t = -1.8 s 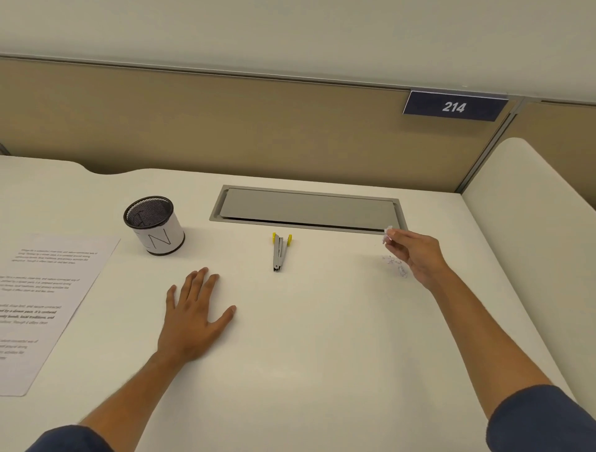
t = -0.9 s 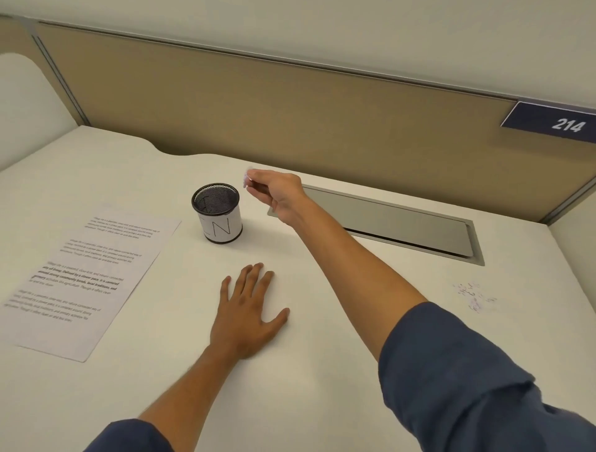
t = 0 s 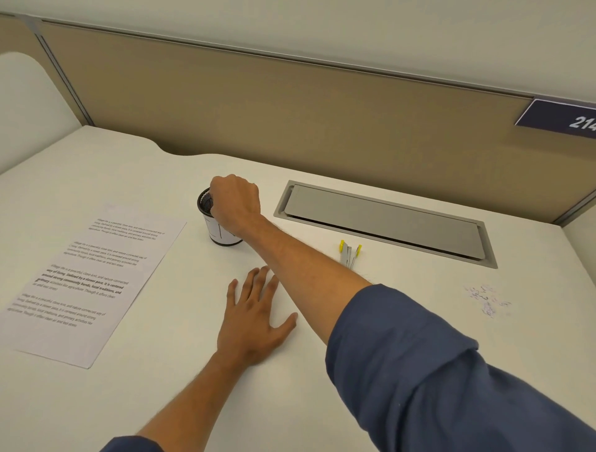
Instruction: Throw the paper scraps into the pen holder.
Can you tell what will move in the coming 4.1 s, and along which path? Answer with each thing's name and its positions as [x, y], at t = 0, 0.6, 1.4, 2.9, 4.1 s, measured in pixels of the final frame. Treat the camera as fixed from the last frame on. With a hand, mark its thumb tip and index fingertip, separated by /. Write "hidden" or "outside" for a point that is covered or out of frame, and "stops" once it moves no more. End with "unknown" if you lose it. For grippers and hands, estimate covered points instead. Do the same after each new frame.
right hand: [225, 197]/[220, 194] [225, 200]/[219, 196] [340, 239]/[337, 234] [470, 304]/[499, 286] [484, 292]/[494, 282]

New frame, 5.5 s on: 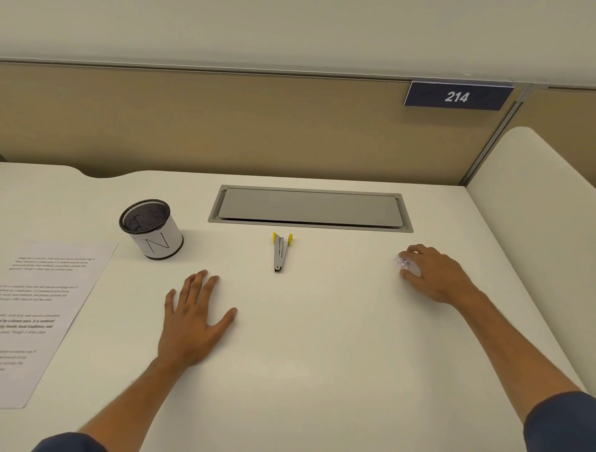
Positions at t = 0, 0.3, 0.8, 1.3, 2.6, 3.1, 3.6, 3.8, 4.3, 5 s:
white paper scraps: [406, 264] [401, 264] [400, 264] [381, 243] [138, 214] hidden hidden hidden hidden hidden
right hand: [405, 268]/[401, 255] [402, 263]/[396, 261] [405, 261]/[398, 267] [382, 242]/[380, 239] [142, 204]/[140, 213] [142, 212]/[141, 211] [137, 214]/[134, 214] [145, 213]/[143, 207] [298, 287]/[312, 270] [354, 280]/[377, 258]

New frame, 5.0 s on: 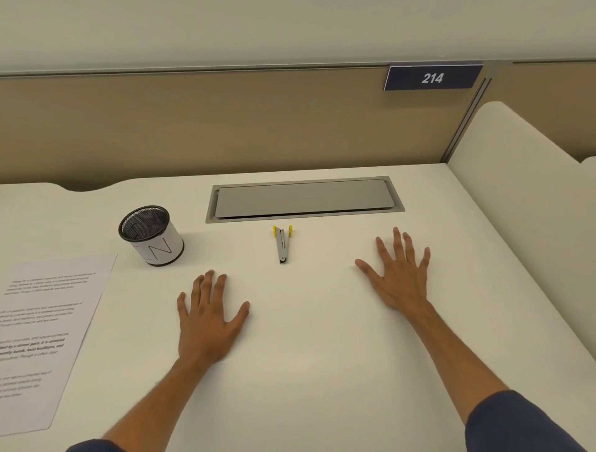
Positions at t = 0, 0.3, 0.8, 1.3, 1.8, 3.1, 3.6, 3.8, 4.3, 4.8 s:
white paper scraps: [397, 242] [397, 242] [397, 242] [397, 242] [395, 240] [390, 243] [396, 234] [376, 219] [250, 191] [147, 204]
right hand: [358, 261]/[376, 238] [361, 256]/[384, 236] [384, 246]/[410, 229] [379, 259]/[419, 244] [388, 243]/[399, 227] [402, 242]/[392, 242] [396, 233]/[395, 229] [376, 218]/[374, 213] [252, 195]/[250, 189] [147, 204]/[145, 201]

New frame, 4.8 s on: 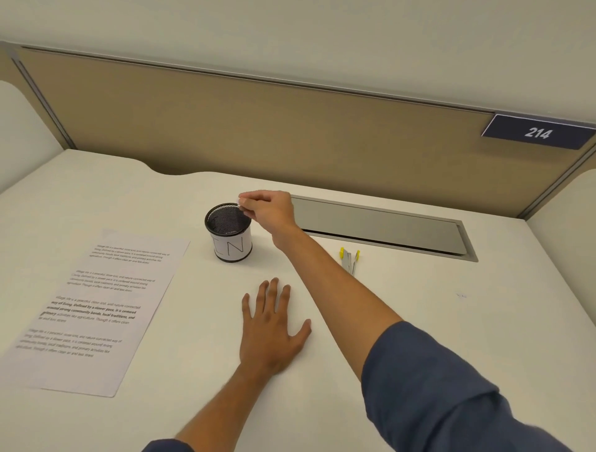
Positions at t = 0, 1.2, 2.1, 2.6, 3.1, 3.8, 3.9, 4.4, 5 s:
white paper scraps: [462, 294] [462, 294] [462, 294] [462, 294] [462, 294] [459, 296] [460, 294] [464, 295] [442, 271]
right hand: [240, 204]/[239, 200] [236, 217]/[225, 213] [413, 312]/[426, 289] [456, 299]/[466, 291] [485, 295]/[476, 291] [467, 298]/[463, 298] [466, 297]/[464, 294] [481, 304]/[481, 308] [475, 296]/[465, 286]

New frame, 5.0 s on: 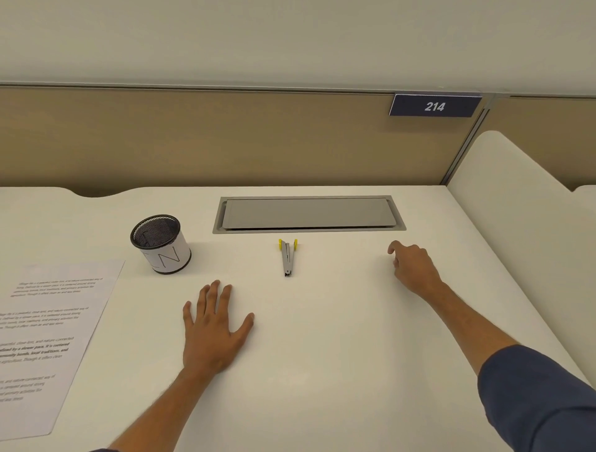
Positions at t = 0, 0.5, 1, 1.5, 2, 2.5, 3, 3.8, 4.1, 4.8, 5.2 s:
white paper scraps: [369, 243] [345, 225] [188, 212] hidden hidden hidden hidden hidden hidden hidden hidden
right hand: [403, 260]/[394, 253] [348, 226]/[353, 224] [181, 211]/[192, 206] [164, 222]/[150, 221] [172, 214]/[170, 210] [354, 270]/[361, 262] [394, 271]/[398, 258] [405, 265]/[400, 273] [393, 259]/[390, 264] [400, 266]/[393, 267] [399, 270]/[394, 270]

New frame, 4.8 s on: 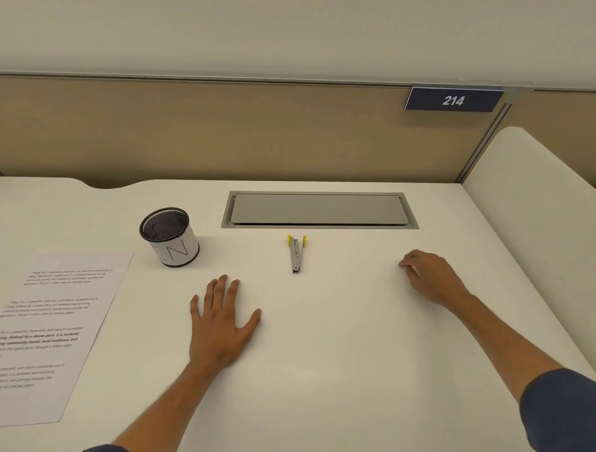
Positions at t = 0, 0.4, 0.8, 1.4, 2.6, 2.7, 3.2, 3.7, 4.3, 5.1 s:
right hand: [412, 266]/[404, 267] [411, 270]/[405, 270] [407, 269]/[412, 278] [413, 269]/[403, 260] [174, 211]/[167, 208] [176, 215]/[164, 211] [185, 211]/[186, 208] [391, 282]/[402, 269] [396, 285]/[402, 257] [408, 275]/[411, 263]

